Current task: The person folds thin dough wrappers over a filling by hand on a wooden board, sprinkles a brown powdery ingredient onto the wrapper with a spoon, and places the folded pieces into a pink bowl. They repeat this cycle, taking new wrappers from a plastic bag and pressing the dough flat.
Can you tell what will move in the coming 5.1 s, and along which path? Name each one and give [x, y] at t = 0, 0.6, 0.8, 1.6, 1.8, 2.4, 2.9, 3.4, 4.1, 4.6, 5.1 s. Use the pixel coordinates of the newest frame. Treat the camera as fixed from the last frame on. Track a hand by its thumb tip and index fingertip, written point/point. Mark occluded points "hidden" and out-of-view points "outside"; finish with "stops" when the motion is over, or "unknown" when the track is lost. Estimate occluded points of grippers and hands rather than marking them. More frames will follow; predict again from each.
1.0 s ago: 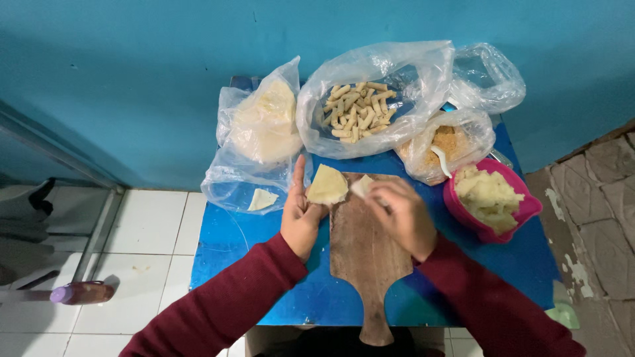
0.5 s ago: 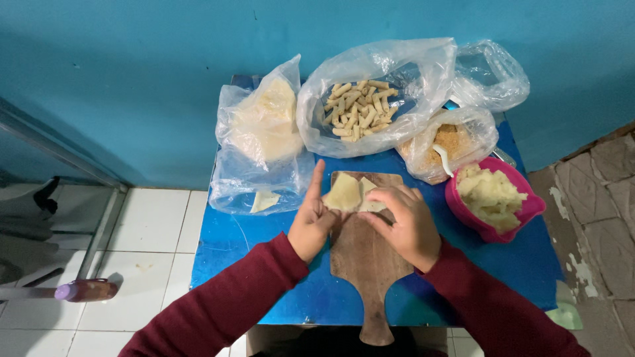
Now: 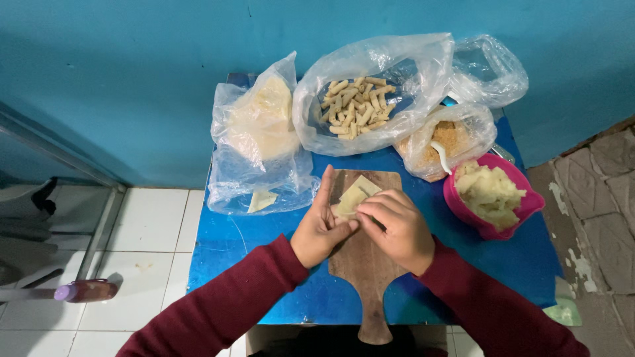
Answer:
thin pale dough wrapper: [349, 201] [332, 191] [324, 187] [363, 212] [364, 213] [369, 216] [375, 230] stops
thin pale dough wrapper: hidden [393, 166] [360, 191] [372, 202] stops
left hand: [352, 224]/[328, 167] [334, 203]/[313, 160] [326, 198]/[303, 158] [348, 220]/[345, 186] [349, 218]/[349, 186] [355, 226]/[352, 203] [375, 259]/[352, 185] [376, 272]/[351, 195] stops
right hand: [359, 218]/[359, 208] [398, 173]/[396, 171] [369, 211]/[370, 207] [373, 211]/[375, 191] [376, 212]/[378, 191] [446, 200]/[464, 180] [457, 218]/[466, 201] [457, 214]/[468, 207] [461, 220]/[478, 217] [458, 219]/[477, 202] [457, 210]/[473, 203]

